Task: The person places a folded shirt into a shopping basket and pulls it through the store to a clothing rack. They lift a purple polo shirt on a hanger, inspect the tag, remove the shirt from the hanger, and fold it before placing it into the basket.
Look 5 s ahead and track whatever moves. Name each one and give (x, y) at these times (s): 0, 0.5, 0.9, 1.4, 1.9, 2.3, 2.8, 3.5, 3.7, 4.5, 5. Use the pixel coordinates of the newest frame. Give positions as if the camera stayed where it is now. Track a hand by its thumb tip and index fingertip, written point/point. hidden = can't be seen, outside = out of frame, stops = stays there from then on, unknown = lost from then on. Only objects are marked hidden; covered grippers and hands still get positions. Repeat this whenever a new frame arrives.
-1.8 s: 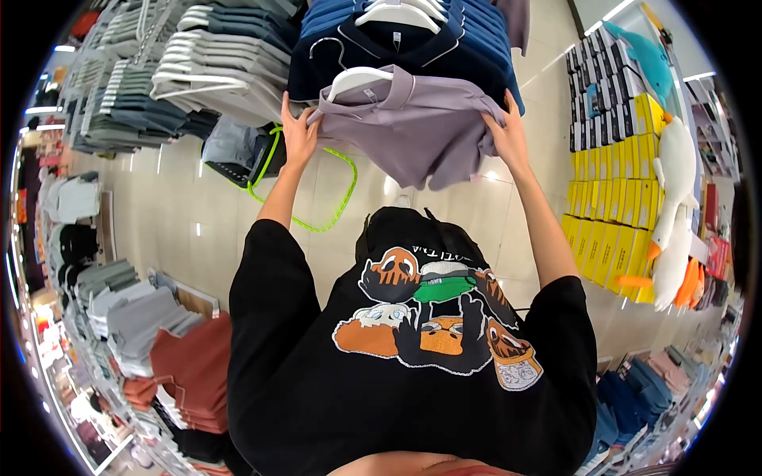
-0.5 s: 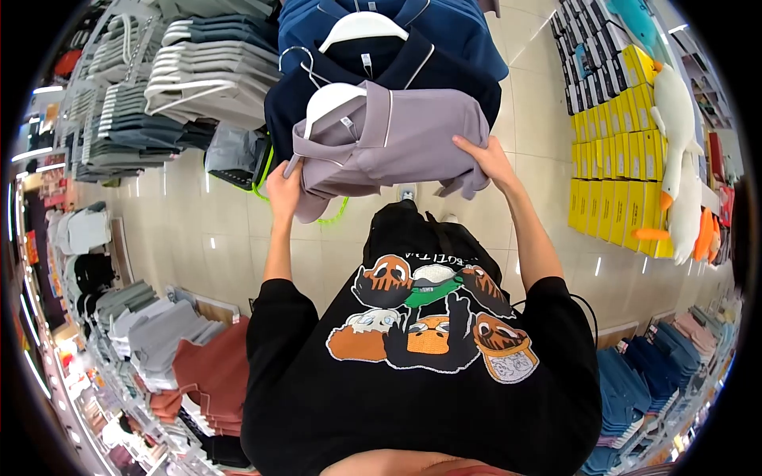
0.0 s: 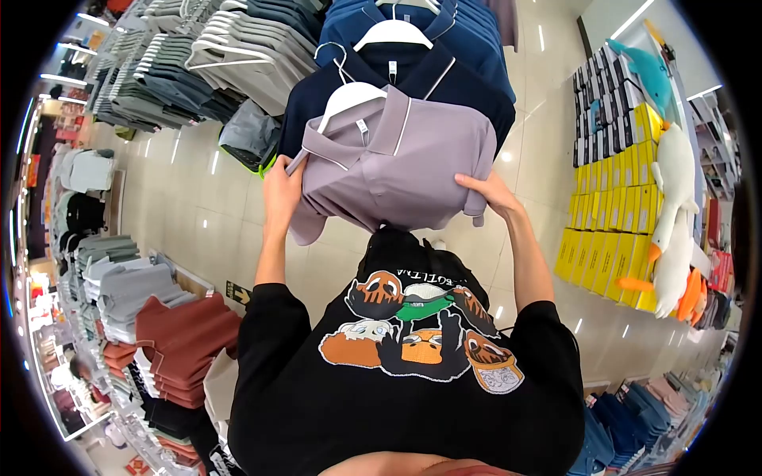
purple polo shirt: (393, 167) (402, 177) (402, 185) (401, 172) (368, 186) (366, 152) (377, 107) (422, 61) (433, 63) (416, 67) (410, 69)
white plastic hanger: (354, 94) (360, 102) (358, 105) (350, 112) (340, 143) (321, 114) (342, 66) (424, 6) (446, 7) (422, 5) (410, 7)
navy polo shirt: (405, 77) (413, 83) (413, 87) (435, 82) (425, 75) (401, 63) (401, 37) (346, 12) stops
left hand: (304, 156)/(294, 171) (304, 180)/(285, 159) (308, 170)/(303, 166) (297, 193)/(295, 188) (284, 223)/(284, 218) (275, 184)/(276, 183) (286, 120)/(287, 119) (324, 43)/(329, 41) (342, 39)/(347, 35) (368, 46)/(366, 48) (366, 45)/(365, 44)
right hand: (459, 175)/(460, 162) (481, 190)/(473, 185) (479, 183)/(484, 192) (487, 162)/(486, 171) (512, 84)/(511, 77) (429, 42)/(435, 30) (436, 9)/(450, 10) (482, 36)/(467, 34) (497, 49)/(497, 49) (480, 38)/(481, 38) (460, 28)/(466, 29)

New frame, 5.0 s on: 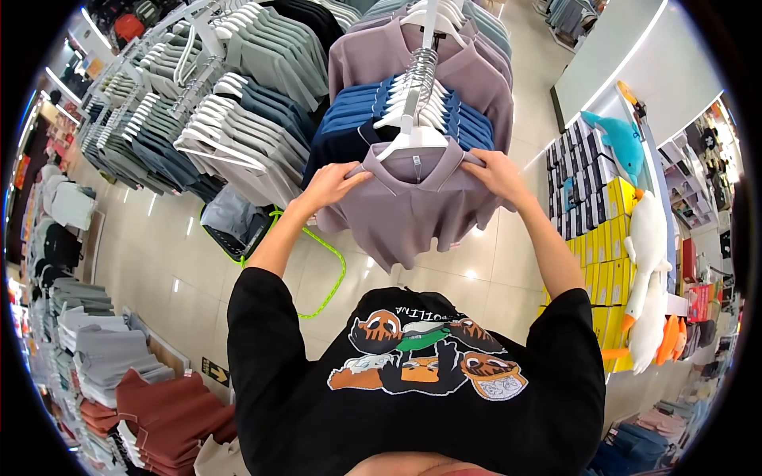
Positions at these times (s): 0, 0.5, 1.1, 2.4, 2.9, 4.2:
purple polo shirt: (411, 208) (403, 200) (401, 213) (378, 258) (354, 251) (359, 304)
white plastic hanger: (418, 138) (405, 158) stops
left hand: (369, 177)/(366, 171) (325, 186)/(324, 183) (340, 231)/(336, 229) (315, 309)/(328, 305) (243, 251)/(253, 250) (287, 366)/(298, 338)
right hand: (465, 166)/(469, 163) (477, 189)/(478, 186) (462, 236)/(460, 236) (406, 300)/(408, 292) (454, 314)/(455, 304) (441, 337)/(424, 316)

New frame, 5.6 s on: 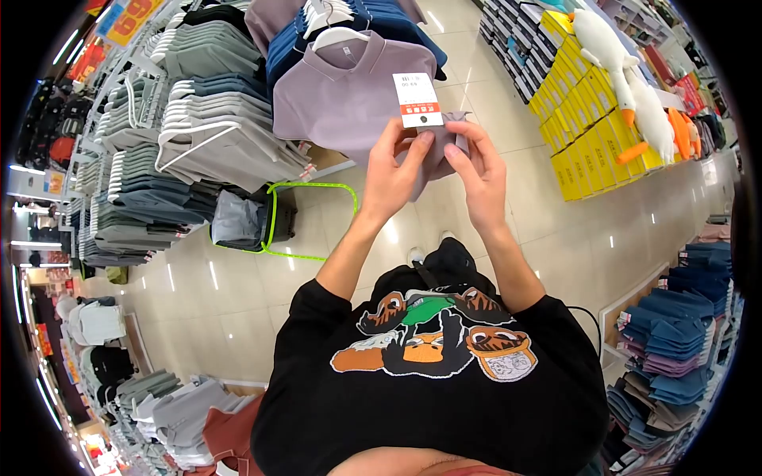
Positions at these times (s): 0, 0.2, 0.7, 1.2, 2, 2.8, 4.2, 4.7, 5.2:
purple polo shirt: (357, 113) (366, 112) (364, 105) (359, 109) (347, 111) (347, 113) (355, 135) stops
left hand: (426, 135)/(427, 124) (438, 143)/(439, 134) (405, 118)/(416, 111) (419, 124)/(426, 121) (403, 119)/(398, 106) (379, 125)/(384, 130) (268, 179)/(270, 174) (248, 185)/(257, 180) (240, 190)/(249, 192)
right hand: (451, 151)/(445, 128) (455, 166)/(448, 147) (443, 180)/(434, 161) (447, 170)/(436, 160) (423, 137)/(413, 123) (418, 119)/(411, 112) (480, 81)/(469, 80) (473, 100)/(461, 99) (464, 119)/(452, 119)

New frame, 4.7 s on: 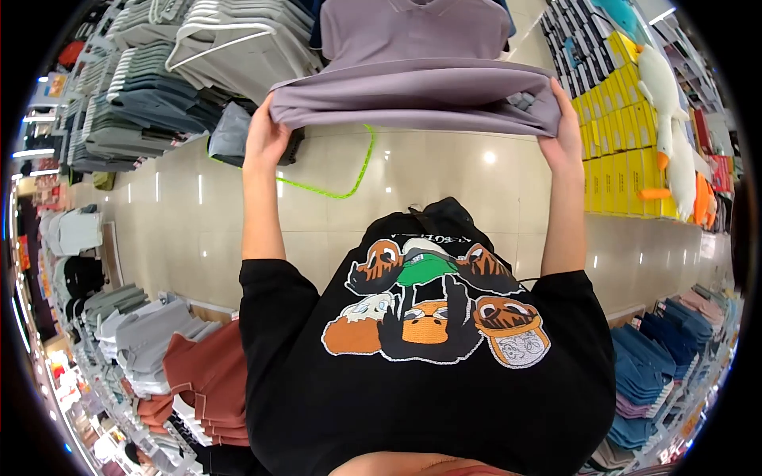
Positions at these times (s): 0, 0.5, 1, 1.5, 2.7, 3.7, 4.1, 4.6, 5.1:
purple polo shirt: (414, 74) (417, 73) (418, 58) (416, 22) (509, 30) outside outside outside outside
left hand: (271, 95)/(284, 91) (263, 97)/(272, 102) (322, 116)/(329, 111) (383, 71)/(386, 75) (497, 8)/(493, 1) outside outside outside outside
right hand: (555, 83)/(540, 78) (539, 97)/(525, 92) (519, 112)/(509, 108) outside (538, 0)/outside outside outside outside outside

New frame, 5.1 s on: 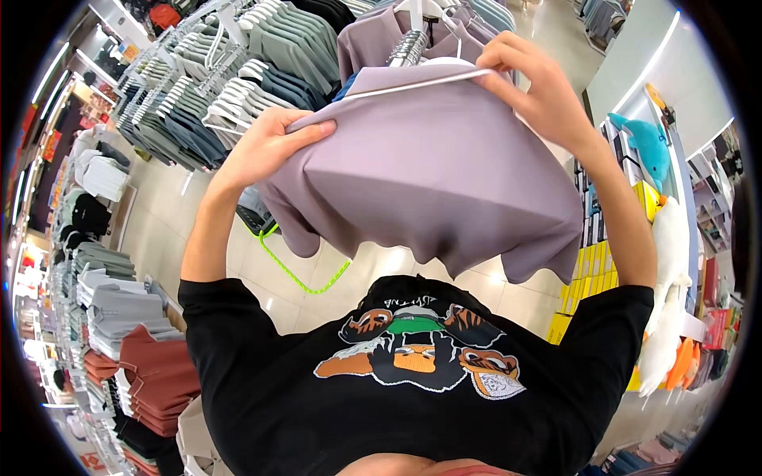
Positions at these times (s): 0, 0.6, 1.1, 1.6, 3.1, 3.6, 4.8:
purple polo shirt: (423, 167) (322, 173) (404, 214) (444, 180) (395, 201) (404, 203) (408, 201)
white plastic hanger: (446, 62) (309, 88) (375, 106) (448, 115) (398, 135) stops
left hand: (331, 128)/(326, 144) (231, 180)/(237, 183) (424, 240)/(413, 210) (373, 146)/(366, 134) (391, 201)/(396, 181) (407, 206)/(405, 215) (377, 184)/(376, 188)
right hand: (487, 81)/(488, 73) (440, 142)/(439, 135) (387, 159)/(376, 152) (498, 163)/(484, 159) (411, 202)/(412, 192) (424, 216)/(424, 205) (453, 199)/(439, 192)

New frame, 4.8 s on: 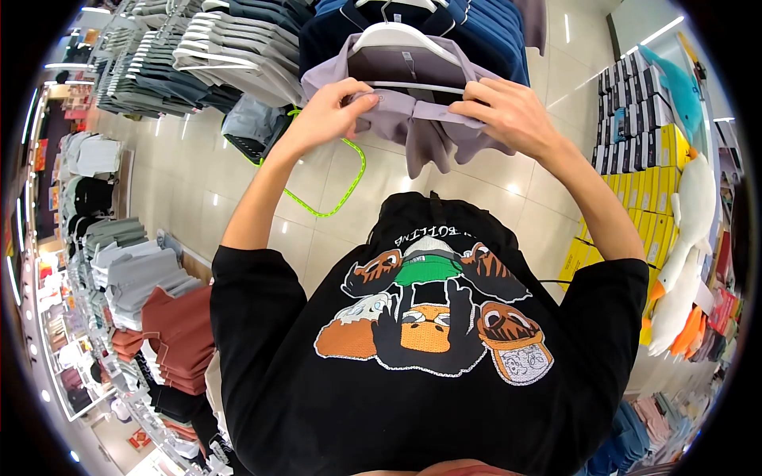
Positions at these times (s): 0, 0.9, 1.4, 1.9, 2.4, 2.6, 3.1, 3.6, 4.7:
purple polo shirt: (417, 119) (419, 122) (408, 125) (382, 92) (410, 138) (396, 146) (345, 155) (328, 157) (262, 101)
white plastic hanger: (399, 35) (399, 35) (399, 35) (373, 24) (367, 68) (353, 79) (351, 102) outside outside
left hand: (375, 100)/(374, 104) (429, 134)/(425, 144) (374, 133)/(369, 124) (346, 116)/(329, 94) (316, 103)/(281, 76) (340, 103)/(291, 72) (238, 142)/(245, 117) (292, 120)/(307, 117) (252, 98)/(260, 82)
right hand: (476, 117)/(458, 107) (447, 142)/(452, 134) (456, 99)/(461, 86) (399, 36)/(411, 35) (374, 89)/(403, 88) (363, 101)/(382, 97) (390, 115)/(383, 104) (374, 16)/(349, 38) unknown

